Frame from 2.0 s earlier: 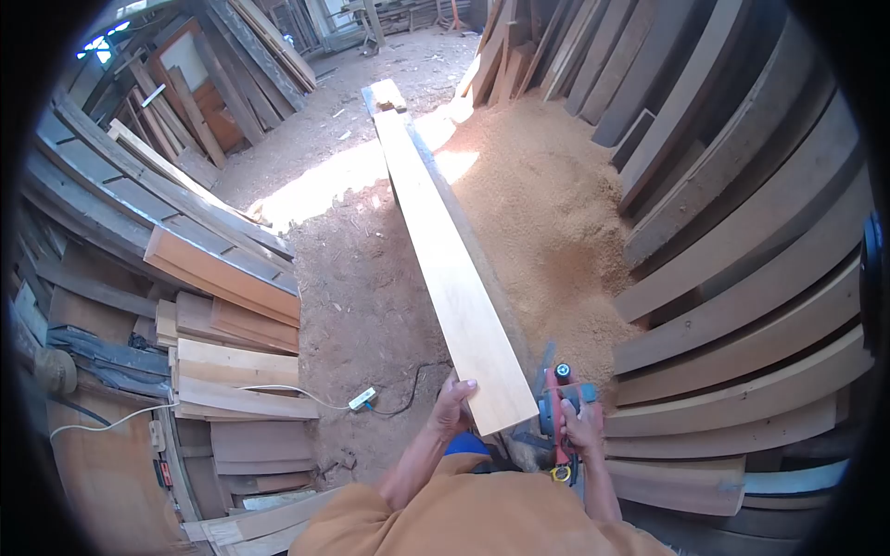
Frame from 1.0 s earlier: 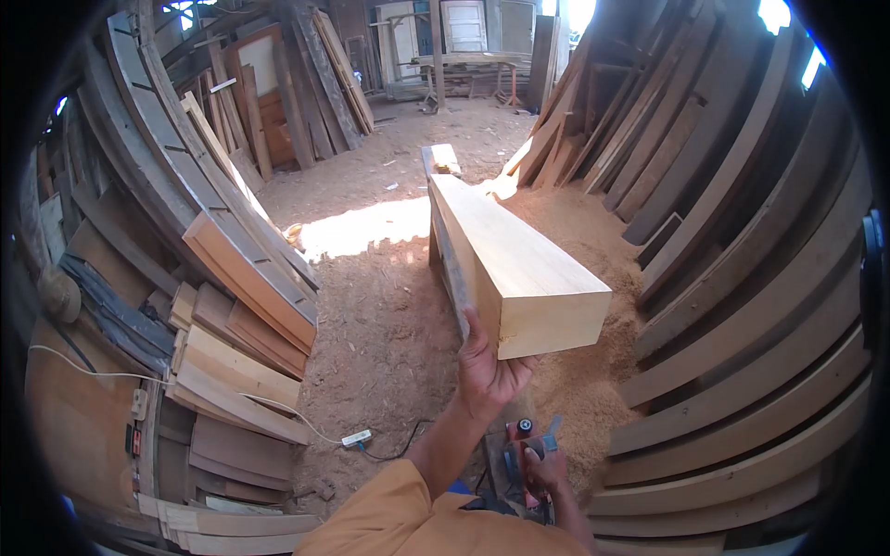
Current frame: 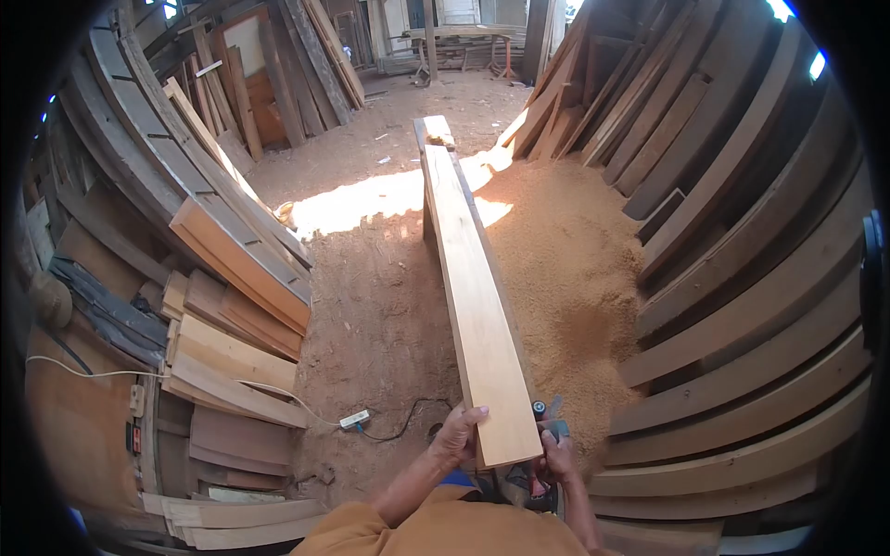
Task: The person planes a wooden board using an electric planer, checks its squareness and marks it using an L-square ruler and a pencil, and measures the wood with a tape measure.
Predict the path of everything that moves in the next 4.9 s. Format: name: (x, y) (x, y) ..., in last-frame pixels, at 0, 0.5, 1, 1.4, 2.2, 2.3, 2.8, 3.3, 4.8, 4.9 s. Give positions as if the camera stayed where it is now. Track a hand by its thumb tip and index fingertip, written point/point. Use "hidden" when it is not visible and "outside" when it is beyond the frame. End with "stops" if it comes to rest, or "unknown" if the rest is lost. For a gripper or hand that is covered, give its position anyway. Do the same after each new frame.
long pale wooden board: (470, 285) (482, 288) (491, 282) stops
red and teal electric planer: (547, 445) (570, 430) (523, 397) (503, 354) (521, 436) (522, 437) (490, 298) (476, 230) (475, 206) (472, 190)
left hand: (486, 406)/(497, 394) (512, 427)/(484, 410) (500, 503)/(517, 497) (466, 471)/(463, 470) (461, 485)/(463, 476) (467, 487)/(469, 478) (459, 425)/(459, 421) (463, 304)/(453, 304) stops
right hand: (544, 435)/(542, 444) (587, 427)/(576, 434) (527, 398)/(521, 405) (500, 352)/(507, 350) (520, 458)/(526, 442) (519, 459)/(527, 449) (490, 289)/(491, 300) (476, 215)/(478, 229) (473, 189)/(479, 207) (470, 170)/(472, 192)

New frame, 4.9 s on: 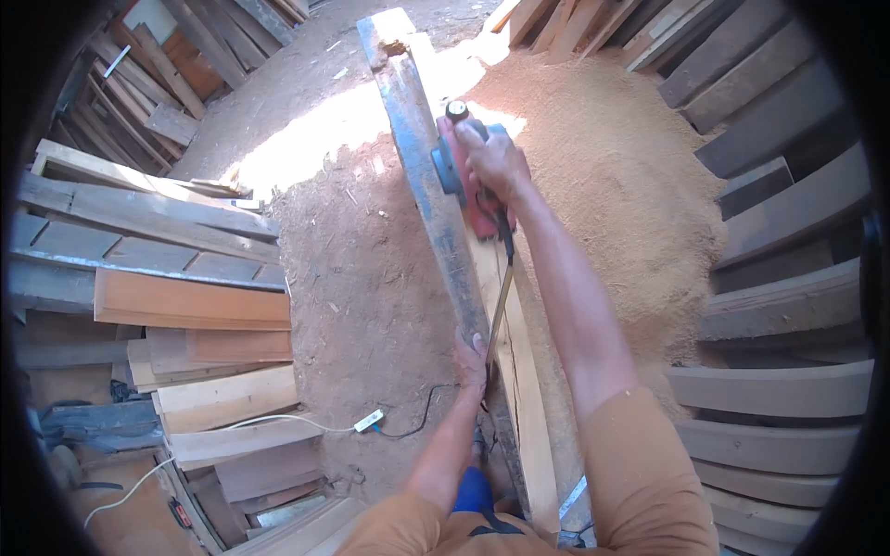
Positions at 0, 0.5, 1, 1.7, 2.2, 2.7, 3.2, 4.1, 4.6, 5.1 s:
long pale wooden board: (489, 271) (489, 271) (489, 271) (489, 271) (554, 554) outside outside outside (517, 484) (542, 481)
red and teal electric planer: (471, 167) (531, 406) (504, 303) (615, 536) outside outside outside outside outside outside
left hand: (477, 335)/(458, 326) (476, 332)/(458, 324) (476, 335)/(459, 323) (504, 452)/(473, 430) (552, 520)/(522, 503) outside unknown
right hand: (461, 124)/(472, 166) (532, 442)/(535, 420) (503, 297)/(502, 298) (626, 544)/(621, 530) outside outside outside outside outside outside

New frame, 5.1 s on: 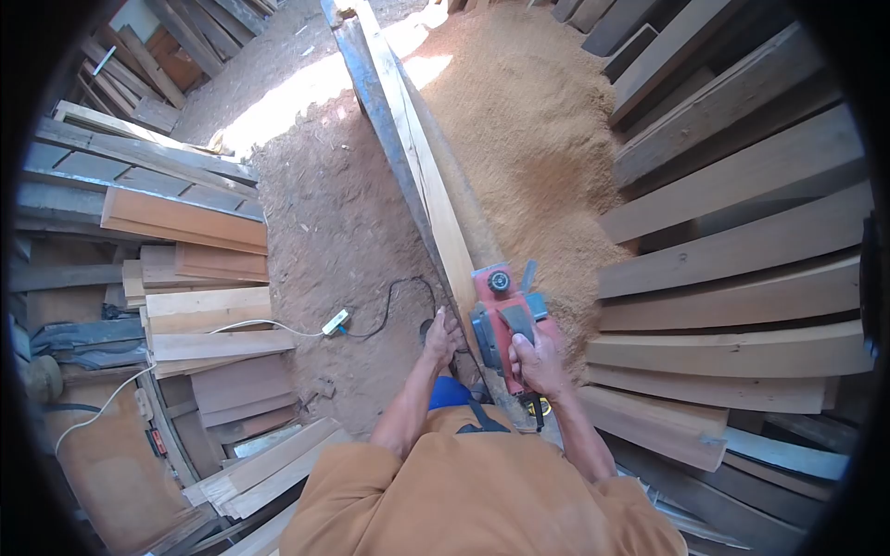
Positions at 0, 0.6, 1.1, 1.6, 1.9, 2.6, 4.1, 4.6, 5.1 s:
long pale wooden board: (431, 188) (431, 188) (431, 188) (431, 188) (428, 168) (408, 195) (342, 167) (343, 155) (345, 160)
red and teal electric planer: (510, 325) (442, 193) (490, 339) (448, 212) (532, 285) (566, 370) (478, 293) stops
left hand: (442, 309)/(449, 311) (445, 308)/(462, 309) (437, 306)/(463, 308) (430, 302)/(445, 305) (486, 304)/(451, 293) (431, 334)/(444, 307) (365, 332)/(421, 306) (366, 335)/(398, 322) (375, 334)/(401, 321)
right hand: (515, 337)/(510, 338) (433, 174)/(437, 183) (487, 356)/(499, 325) (441, 202)/(454, 195) (546, 283)/(540, 291) (577, 366)/(569, 363) (474, 284)/(471, 292) (474, 291)/(485, 284) (526, 355)/(536, 356)

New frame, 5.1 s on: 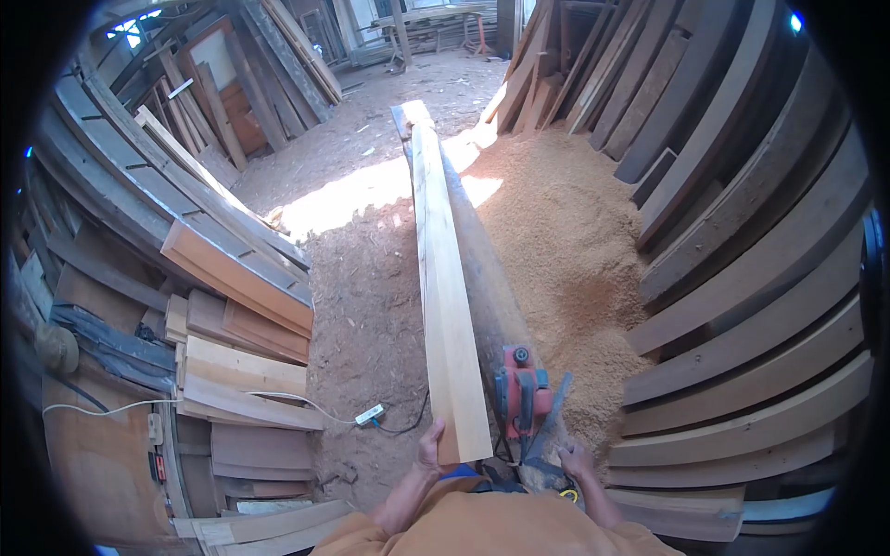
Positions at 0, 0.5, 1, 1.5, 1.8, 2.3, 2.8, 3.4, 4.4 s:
long pale wooden board: (444, 275) (460, 297) (471, 284) (486, 239) (481, 247) (430, 283) (403, 261) stops
yellow and black tape measure: (569, 495) (569, 495) (569, 495) (581, 474) (578, 465) (562, 436) (503, 351) (429, 354) (511, 340)
left hand: (438, 420)/(460, 413) (445, 405)/(494, 390) (455, 355)/(519, 335) (472, 290)/(531, 260) (462, 294)/(523, 268) (422, 397)/(472, 382) (408, 385)/(433, 384) (423, 376)/(424, 371) (400, 376)/(400, 379)
right hand: (559, 450)/(567, 452) (565, 507)/(583, 492) (563, 504)/(578, 486) (573, 482)/(580, 462) (582, 465)/(577, 443) (579, 415)/(562, 410) (527, 351)/(508, 350) (440, 387)/(435, 345) (527, 374)/(510, 350)

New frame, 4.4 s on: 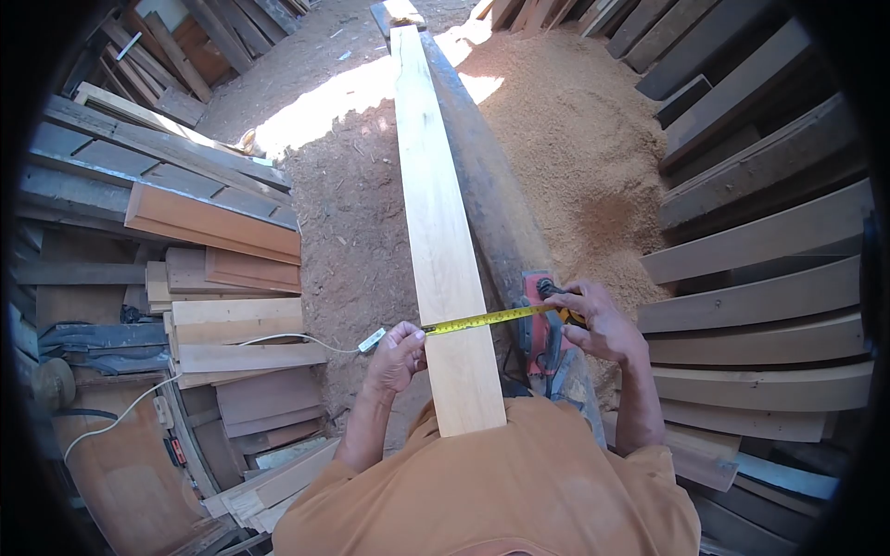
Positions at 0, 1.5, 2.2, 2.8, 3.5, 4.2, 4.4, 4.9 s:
long pale wooden board: (435, 215) (502, 180) (412, 217) (405, 249) (404, 258) (396, 266) (393, 316) (539, 344)
yellow and black tape measure: (572, 311) hidden hidden hidden hidden (582, 439) stops
metal L-square ruler: (577, 357) (577, 357) (589, 374) (416, 165) (383, 174) (634, 307) (631, 370) (622, 442)
left hand: (418, 334)/(418, 335) (445, 217)/(498, 183) (391, 360)/(418, 348) (387, 462)/(401, 444) (384, 477)/(399, 446) (348, 441)/(377, 426) (374, 449)/(419, 430) (483, 416)/(554, 378)
right hand: (571, 332)/(552, 303) (568, 411)/(580, 398) (592, 385)/(596, 374) (463, 186)/(465, 183) (434, 181)/(430, 173) (631, 324)/(629, 328) (619, 384)/(624, 387) (597, 456)/(603, 456)

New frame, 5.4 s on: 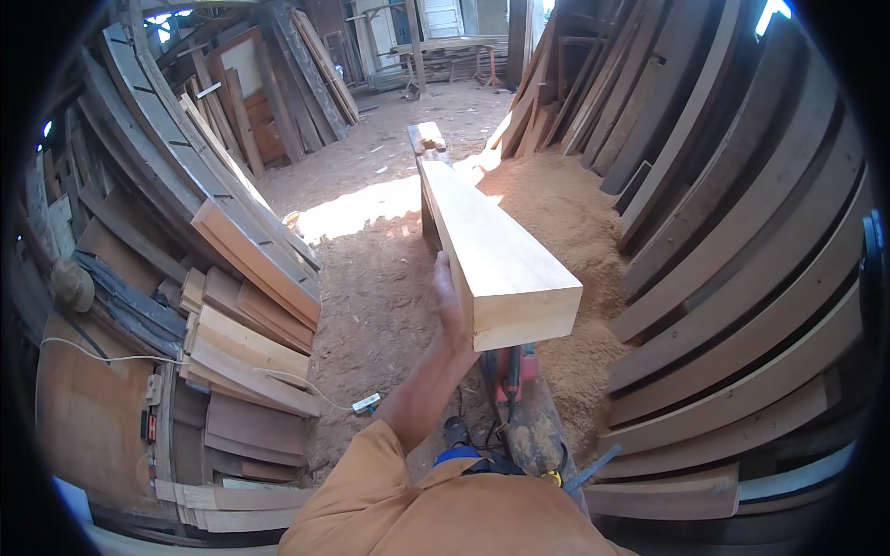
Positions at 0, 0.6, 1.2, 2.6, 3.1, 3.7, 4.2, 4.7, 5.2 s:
long pale wooden board: (484, 239) (468, 284) (450, 295) (452, 296) (453, 295) (457, 294) (459, 292) (456, 298) (466, 293)
metal L-square ruler: (595, 467) (599, 462) (594, 464) (424, 363) (424, 367) (427, 387) (478, 357) (597, 409) (593, 507)
left hand: (443, 248)/(487, 236) (442, 307)/(477, 298) (444, 365)/(468, 364) (459, 412)/(473, 410) (461, 413)/(474, 413) (465, 411)/(480, 413) (465, 404)/(481, 403) (434, 387)/(477, 381) (457, 391)/(488, 383)
right hand: (563, 488)/(571, 490) (564, 474)/(571, 474) (563, 474)/(579, 472) (482, 363)/(477, 355) (481, 363)/(480, 357) (492, 380)/(487, 373) (500, 373)/(498, 362) (567, 430)/(574, 426) (574, 519)/(577, 522)

